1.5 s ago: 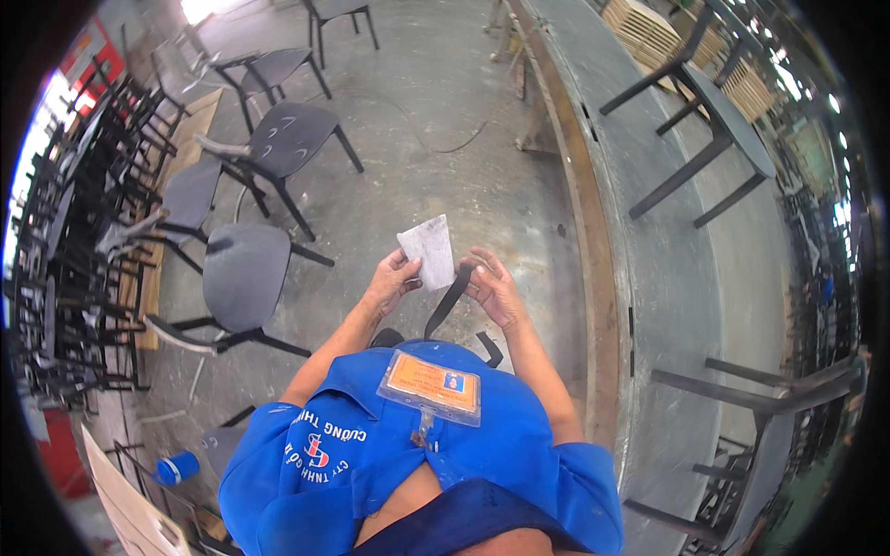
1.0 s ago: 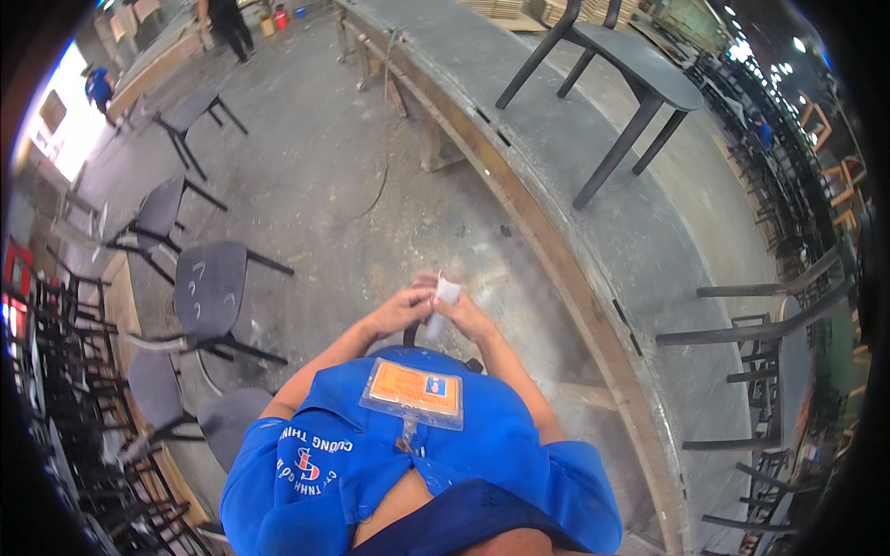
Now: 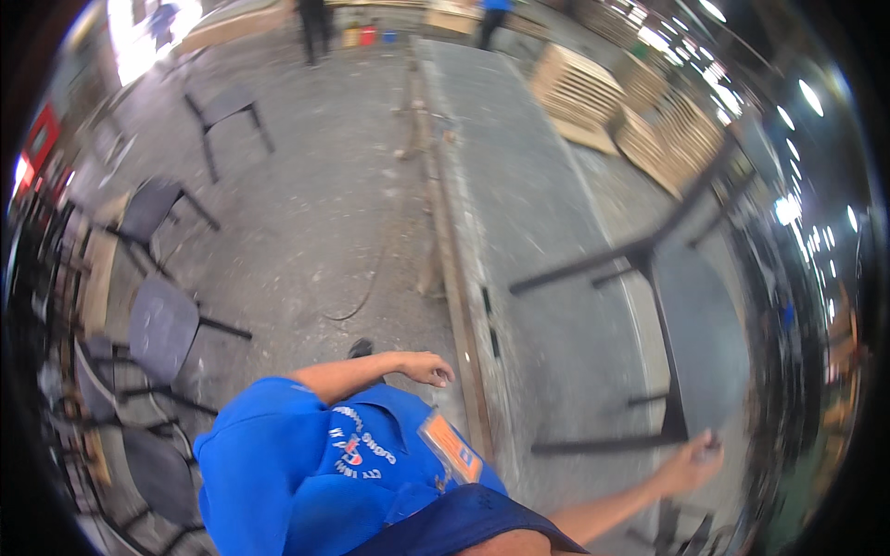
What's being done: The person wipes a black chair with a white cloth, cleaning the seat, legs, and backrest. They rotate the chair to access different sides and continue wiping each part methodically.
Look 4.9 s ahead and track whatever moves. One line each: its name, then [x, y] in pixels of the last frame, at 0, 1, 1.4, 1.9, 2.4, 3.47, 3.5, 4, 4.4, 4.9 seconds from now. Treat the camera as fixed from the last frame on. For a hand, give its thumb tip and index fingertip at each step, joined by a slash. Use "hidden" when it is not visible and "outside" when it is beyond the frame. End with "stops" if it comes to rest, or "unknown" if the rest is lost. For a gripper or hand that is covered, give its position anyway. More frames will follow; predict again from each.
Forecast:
black wooden chair: [688, 327] [671, 295] [703, 378] [678, 341] [678, 341] [681, 346] [680, 347] [674, 334] [718, 297] [722, 291]
folded white sanding cloth: [711, 448] hidden hidden [628, 417] hidden [623, 268] [627, 265] [650, 207] [739, 286] [747, 299]
left hand: [446, 381]/[454, 374] [438, 160]/[430, 151] [468, 206]/[468, 191] [628, 340]/[653, 311] [637, 393]/[671, 393] [598, 283]/[623, 264] [605, 277]/[628, 259] [649, 213]/[657, 206] [730, 302]/[752, 289] [742, 317]/[765, 312]
right hand: [708, 434]/[716, 443] [724, 432]/[738, 435] [658, 502]/[672, 511] [632, 427]/[667, 415] [633, 437]/[665, 442] [645, 433]/[665, 460] [641, 434]/[657, 454] [622, 396]/[629, 407] [707, 372]/[709, 382] [714, 368]/[714, 378]

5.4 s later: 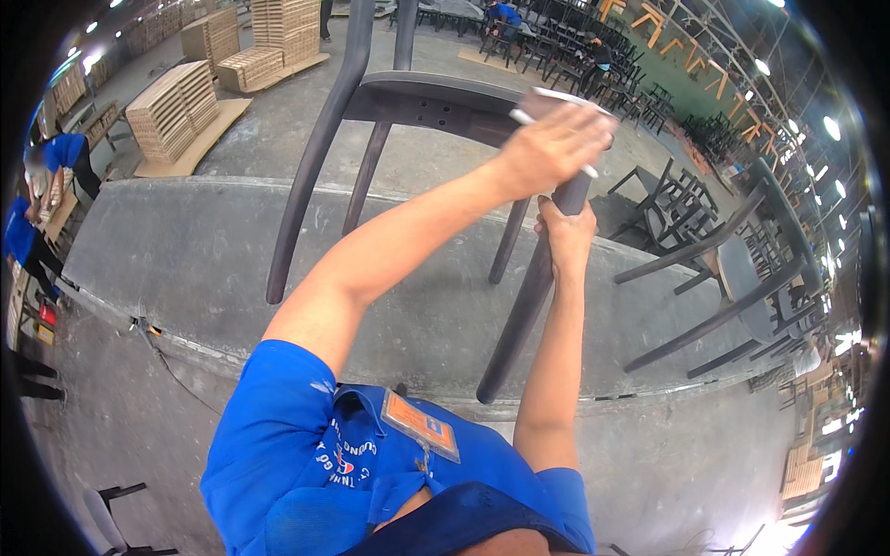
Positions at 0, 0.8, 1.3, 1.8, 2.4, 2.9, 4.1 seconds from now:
black wooden chair: [459, 111] [486, 116] [477, 111] [480, 110] [447, 112] [442, 103] [455, 106]
folded white sanding cloth: [560, 122] [470, 89] [392, 81] [360, 73] [547, 114] [518, 110] [566, 125]
left hand: [559, 150]/[592, 132] [483, 111]/[506, 88] [418, 94]/[414, 63] [372, 76]/[368, 65] [543, 144]/[576, 133] [526, 131]/[554, 104] [590, 168]/[613, 141]
right hand: [543, 199]/[550, 199] [543, 196]/[549, 197] [545, 199]/[553, 199] [545, 199]/[554, 199] [531, 206]/[539, 204] [530, 200]/[538, 197] [516, 242]/[524, 231]

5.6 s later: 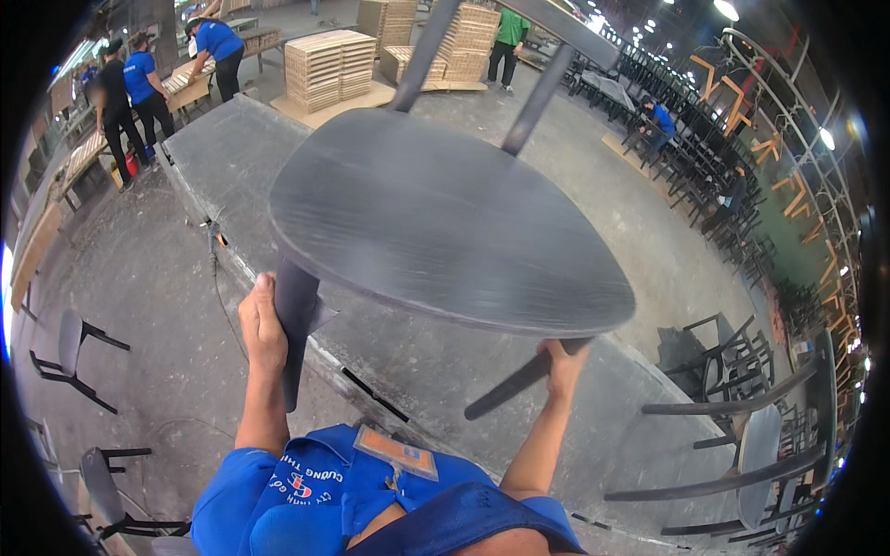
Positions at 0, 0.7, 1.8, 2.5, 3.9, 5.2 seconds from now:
black wooden chair: [448, 229] [657, 275] [681, 250] [684, 253] [672, 233] [671, 231]
folded white sanding cloth: [318, 311] [496, 189] [668, 199] [690, 233] [643, 170] [744, 282]
left hand: [261, 278]/[292, 293] [470, 153]/[486, 181] [674, 217]/[678, 185] [687, 251]/[711, 236] [633, 180]/[652, 161] [736, 302]/[751, 290]
right hand: [548, 336]/[555, 332] [668, 424]/[674, 423] [687, 375]/[690, 376] [683, 366]/[688, 368] [683, 363]/[692, 361] [631, 390]/[638, 386]

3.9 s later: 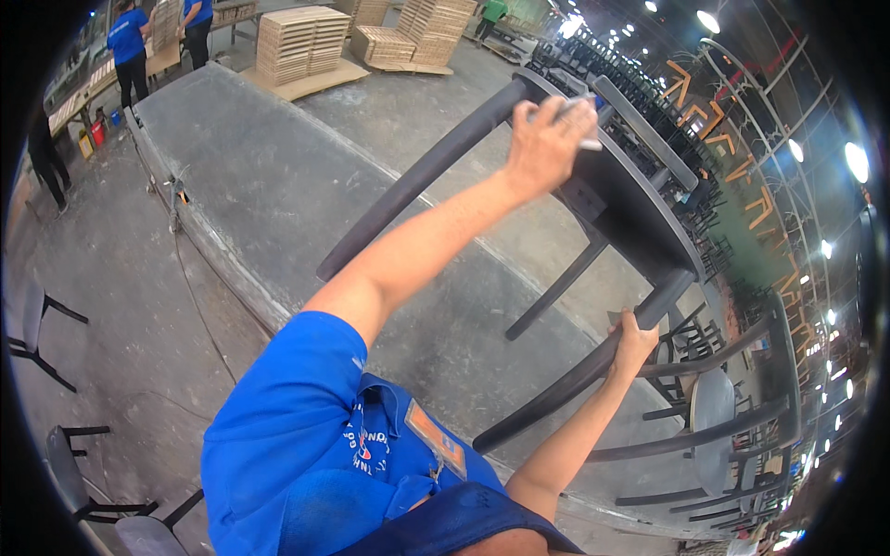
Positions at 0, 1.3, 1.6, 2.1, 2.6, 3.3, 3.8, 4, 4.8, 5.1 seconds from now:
black wooden chair: [612, 188] [608, 181] [603, 194] [534, 215] [462, 176] [536, 185] [545, 182] [563, 187] [552, 167] [549, 189]
folded white sanding cloth: [580, 122] [683, 233] [589, 306] [426, 357] [302, 257] [435, 96] [467, 94] [531, 126] [577, 188] [535, 138]
left hand: [570, 132]/[588, 114] [676, 251]/[691, 240] [604, 312]/[595, 292] [466, 364]/[438, 318] [339, 271]/[328, 247] [431, 96]/[433, 74] [460, 106]/[479, 64] [508, 129]/[540, 100] [559, 184]/[588, 163] [529, 146]/[567, 128]
right hand: [626, 309]/[635, 309] [575, 332]/[581, 331] [541, 355]/[557, 344] [506, 333]/[519, 312] [525, 299]/[530, 301] [568, 315]/[572, 318] [572, 309]/[575, 310] [574, 305]/[575, 307] [573, 296]/[574, 298] [564, 294]/[565, 297]

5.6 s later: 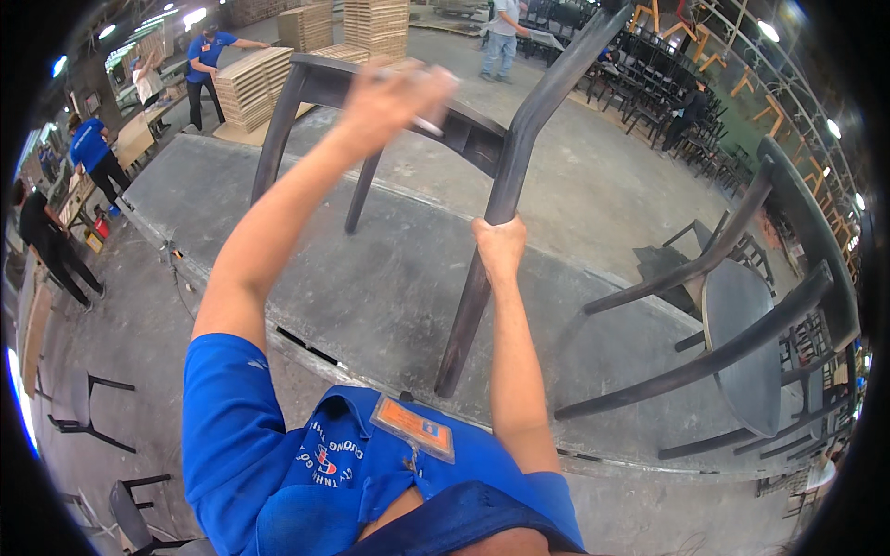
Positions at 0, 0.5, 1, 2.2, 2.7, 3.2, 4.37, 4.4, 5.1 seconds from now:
black wooden chair: [452, 128] [414, 111] [416, 101] [539, 128] [478, 132] [420, 112] [414, 104] [414, 104] [416, 95]
folded white sanding cloth: [424, 97] [458, 182] [479, 220] [564, 277] [523, 250] [486, 243] [474, 216] stops
grey air blow gun with orange trigger: [171, 252] [171, 252] [171, 252] [171, 241] [185, 189] [329, 239] [215, 166] [226, 168] [221, 160]
left hand: [413, 106]/[453, 86] [465, 193]/[466, 168] [465, 257]/[470, 254] [178, 254]/[171, 256] [179, 203]/[194, 195] [304, 239]/[315, 203] [195, 183]/[209, 177] [205, 180]/[216, 172] [208, 171]/[217, 176]
right hand: [480, 222]/[492, 217] [476, 223]/[480, 218] [488, 218]/[494, 218] [564, 277]/[569, 287] [518, 259]/[528, 271] [477, 240]/[508, 251] [475, 217]/[498, 226] stops

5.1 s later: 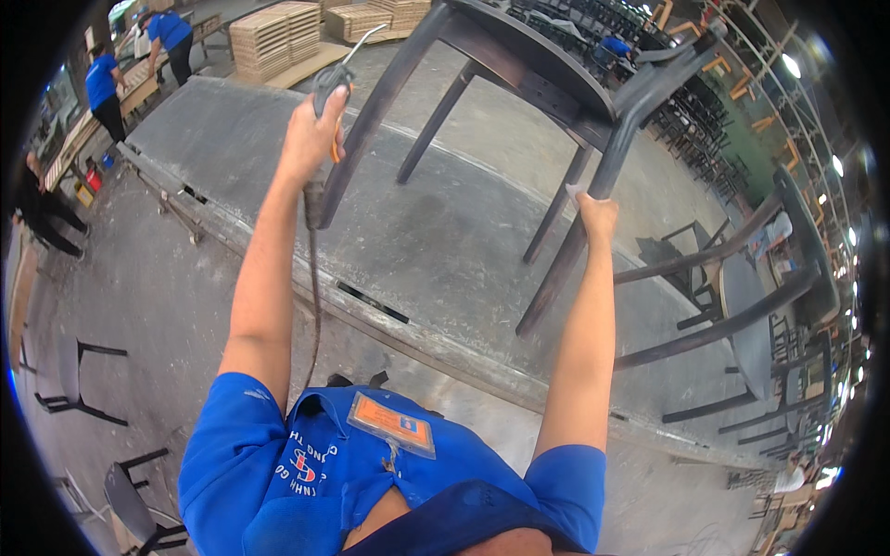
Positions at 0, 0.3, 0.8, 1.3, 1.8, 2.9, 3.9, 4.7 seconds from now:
black wooden chair: [535, 76] [546, 71] [544, 72] [552, 78] [575, 88] [581, 103] [526, 81] [531, 90]
folded white sanding cloth: [574, 193] [579, 193] [586, 190] [591, 200] [599, 205] [588, 192] [568, 202] [567, 213]
grey air blow gun with orange trigger: [331, 88] [446, 189] [253, 289] [329, 304] [377, 283] [332, 304] hidden hidden
small white chalk piece: hidden hidden hidden hidden hidden hidden [384, 103] [392, 16]
left hand: [356, 91]/[338, 102] [431, 199]/[418, 182] [264, 295]/[256, 295] [318, 312]/[313, 299] [364, 274]/[354, 264] [407, 354]/[405, 348] [381, 110]/[381, 100] [393, 19]/[392, 11]
right hand: [578, 194]/[591, 205] [583, 191]/[595, 202] [591, 190]/[596, 201] [594, 194]/[596, 206] [603, 201]/[605, 210] [593, 187]/[598, 196] [573, 209]/[575, 216] [572, 215]/[574, 221]

